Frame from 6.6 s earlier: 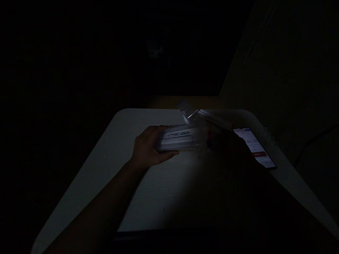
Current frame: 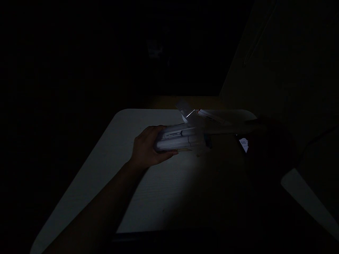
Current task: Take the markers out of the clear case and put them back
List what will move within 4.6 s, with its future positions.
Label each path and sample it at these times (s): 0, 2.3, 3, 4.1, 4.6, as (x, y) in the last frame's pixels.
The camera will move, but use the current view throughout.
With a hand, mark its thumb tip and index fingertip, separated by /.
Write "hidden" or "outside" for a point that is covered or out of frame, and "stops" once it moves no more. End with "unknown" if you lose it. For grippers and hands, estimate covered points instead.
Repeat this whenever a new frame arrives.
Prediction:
right hand: (254, 130)/(247, 117) (215, 141)/(217, 131) (219, 137)/(219, 127) unknown

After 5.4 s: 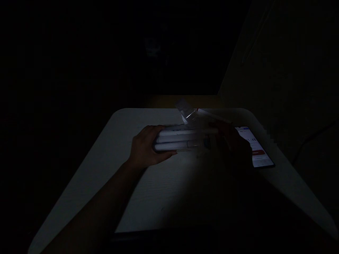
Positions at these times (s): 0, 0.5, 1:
white marker with orange ends: (189, 132) (182, 132) hidden
right hand: (217, 136)/(210, 121) (211, 144)/(202, 122) (215, 126)/(219, 112)

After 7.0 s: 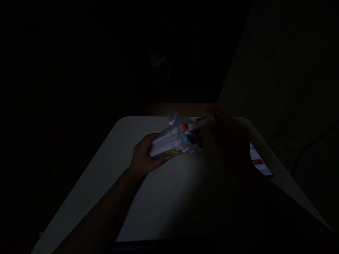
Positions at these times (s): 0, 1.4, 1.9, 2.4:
white marker with reddish ends: (193, 127) hidden hidden (222, 146)

